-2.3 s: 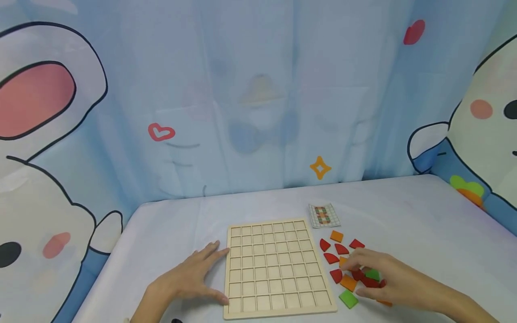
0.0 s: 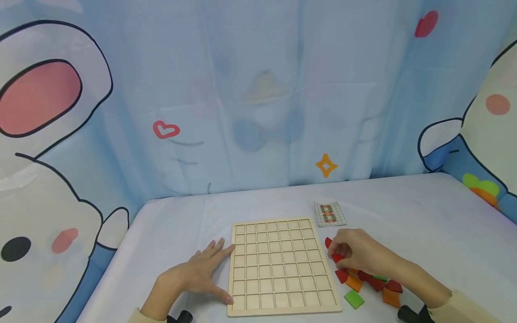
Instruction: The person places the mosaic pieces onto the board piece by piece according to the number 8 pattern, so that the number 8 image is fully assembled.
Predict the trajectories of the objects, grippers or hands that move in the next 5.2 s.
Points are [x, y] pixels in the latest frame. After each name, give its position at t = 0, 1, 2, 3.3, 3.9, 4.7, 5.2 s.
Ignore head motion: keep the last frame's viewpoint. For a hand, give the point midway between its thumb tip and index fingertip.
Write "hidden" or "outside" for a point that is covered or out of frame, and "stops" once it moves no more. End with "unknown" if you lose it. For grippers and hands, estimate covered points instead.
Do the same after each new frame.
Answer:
red quarter-circle mosaic piece: [337, 257] [335, 259] [321, 261] [264, 233] [263, 235] stops
right hand: [345, 260] [343, 261] [334, 258] [279, 228] [276, 230] [274, 233] [278, 235]

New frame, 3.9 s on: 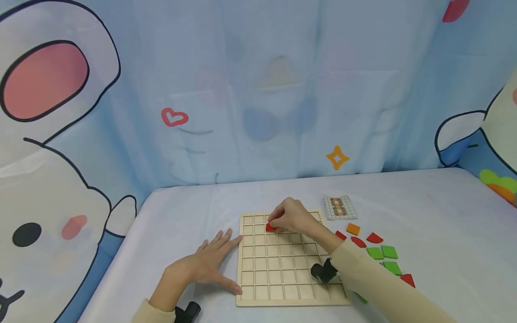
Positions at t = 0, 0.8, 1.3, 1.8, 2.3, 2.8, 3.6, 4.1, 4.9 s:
orange square mosaic piece: [353, 229] [353, 229] [353, 229] [353, 229] [353, 229] [352, 228] [352, 227] [351, 223] [292, 226]
right hand: [284, 223] [282, 226] [287, 228] [325, 238] [368, 227] [362, 226] [362, 230] [359, 227] [304, 228]

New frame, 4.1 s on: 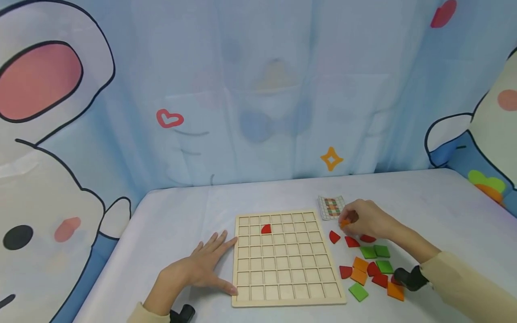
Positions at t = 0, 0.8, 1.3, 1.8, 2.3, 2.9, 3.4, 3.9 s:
orange square mosaic piece: [345, 223] [287, 226] [277, 225] stops
right hand: [352, 226] [299, 228] [291, 225] [288, 223] [288, 225] [289, 226] [289, 227] [280, 231]

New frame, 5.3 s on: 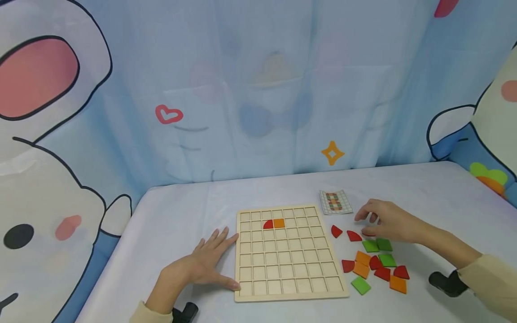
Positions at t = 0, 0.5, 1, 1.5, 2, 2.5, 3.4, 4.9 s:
red quarter-circle mosaic piece: hidden [367, 229] [365, 228] [365, 223] [361, 223] [355, 224] [338, 231] [320, 220]
right hand: [369, 226] [375, 228] [374, 228] [369, 227] [364, 228] [359, 229] [347, 235] [328, 223]

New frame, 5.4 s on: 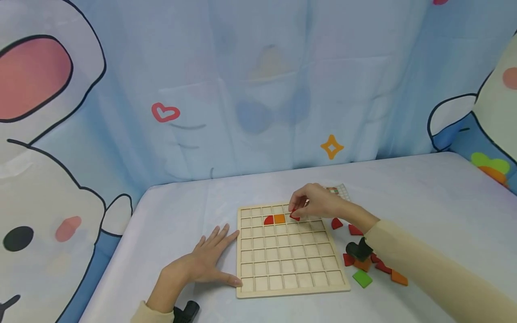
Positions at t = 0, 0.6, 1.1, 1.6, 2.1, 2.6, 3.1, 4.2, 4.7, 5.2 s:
green square mosaic piece: [371, 240] [371, 240] [371, 240] [371, 240] [371, 240] [371, 240] [371, 240] [370, 239] [370, 239] [334, 227]
right hand: [306, 214] [302, 213] [301, 212] [301, 215] [300, 216] [313, 217] [357, 232] [376, 238] [376, 239] [343, 227]

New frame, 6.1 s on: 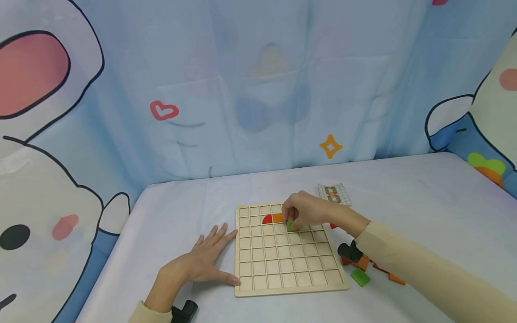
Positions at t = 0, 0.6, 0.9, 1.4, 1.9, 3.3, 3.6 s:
right hand: [302, 225] [301, 225] [301, 223] [301, 224] [301, 225] [391, 237] [396, 238]

